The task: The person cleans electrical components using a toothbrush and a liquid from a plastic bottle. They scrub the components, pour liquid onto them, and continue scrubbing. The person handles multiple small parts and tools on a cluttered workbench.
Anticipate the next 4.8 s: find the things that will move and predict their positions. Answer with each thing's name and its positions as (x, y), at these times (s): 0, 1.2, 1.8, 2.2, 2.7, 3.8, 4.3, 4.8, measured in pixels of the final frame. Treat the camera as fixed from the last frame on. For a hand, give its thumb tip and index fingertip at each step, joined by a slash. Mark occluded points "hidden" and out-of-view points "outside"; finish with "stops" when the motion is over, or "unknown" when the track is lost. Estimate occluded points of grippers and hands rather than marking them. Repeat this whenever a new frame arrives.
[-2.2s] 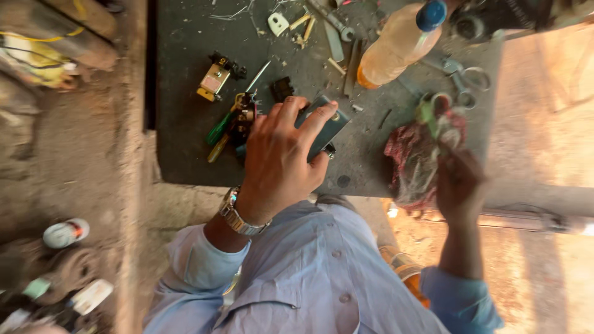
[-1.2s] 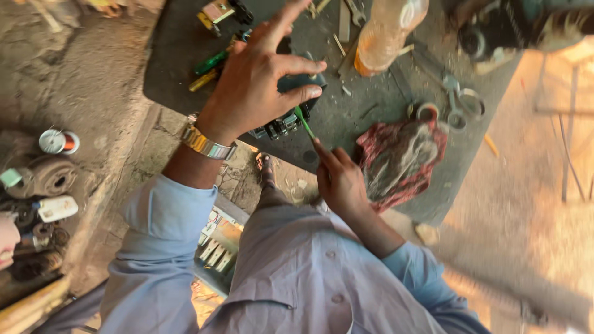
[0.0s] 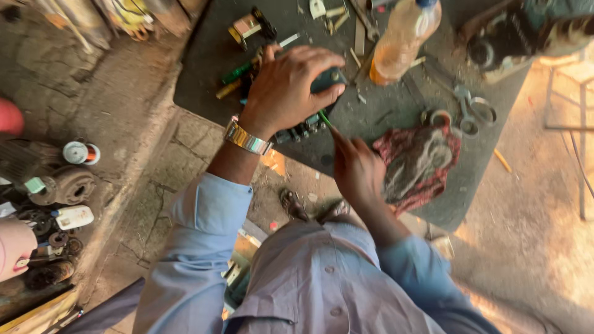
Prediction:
green toothbrush: (331, 128) (313, 112) (318, 117) (313, 115) (321, 125) (305, 117) (315, 131) (320, 124)
black electrical starter unit with metal terminals: (308, 104) (286, 92) (289, 99) (290, 101) (290, 99) (290, 96) stops
left hand: (342, 89)/(339, 60) (315, 76)/(279, 52) (314, 75)/(274, 50) (316, 76)/(277, 51) (312, 69)/(275, 50) unknown
right hand: (337, 145)/(333, 131) (328, 134)/(316, 115) (332, 140)/(317, 117) (330, 132)/(319, 120) (338, 137)/(324, 122) (324, 141)/(310, 122) (324, 138)/(311, 124) (329, 138)/(323, 124)

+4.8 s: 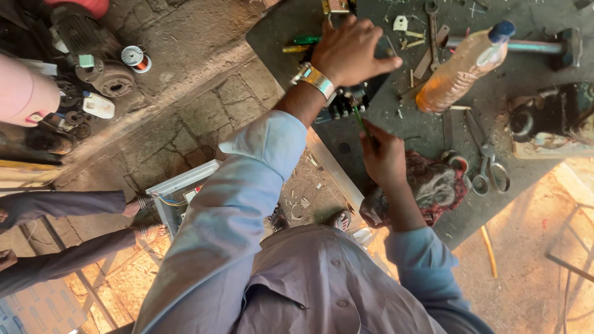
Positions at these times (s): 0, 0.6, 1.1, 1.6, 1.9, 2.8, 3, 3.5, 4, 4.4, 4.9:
green toothbrush: (362, 123) (349, 129) (346, 117) (346, 116) (350, 115) (350, 122) (348, 124) (353, 120) (342, 126) (344, 131) (345, 125)
right hand: (363, 139)/(364, 126) (354, 141)/(356, 127) (350, 141)/(353, 125) (354, 143)/(354, 126) (361, 143)/(355, 125) (354, 145)/(358, 129) (353, 143)/(355, 129) (360, 135)/(355, 126) (347, 141)/(348, 127) (349, 144)/(348, 131) (350, 133)/(346, 126)

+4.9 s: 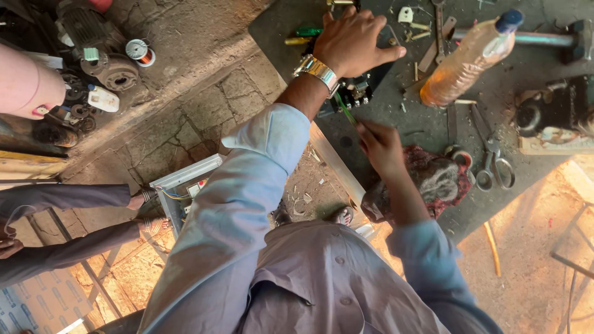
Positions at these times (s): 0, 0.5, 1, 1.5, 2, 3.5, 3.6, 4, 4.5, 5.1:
green toothbrush: (352, 119) (341, 127) (338, 121) (340, 126) (368, 98) (368, 109) (374, 101) (382, 127) (365, 112) (361, 112)
left hand: (399, 54)/(379, 18) (396, 53)/(375, 17) (398, 52)/(376, 16) (399, 48)/(378, 12) (399, 46)/(383, 25) (401, 50)/(389, 25) (403, 54)/(389, 26) (400, 54)/(384, 23) (396, 38)/(374, 14) (395, 39)/(374, 12)
right hand: (357, 127)/(353, 119) (348, 146)/(348, 130) (338, 135)/(340, 116) (346, 145)/(348, 131) (375, 114)/(377, 103) (375, 122)/(374, 107) (378, 119)/(377, 105) (386, 149)/(390, 134) (363, 137)/(369, 113) (354, 148)/(359, 125)

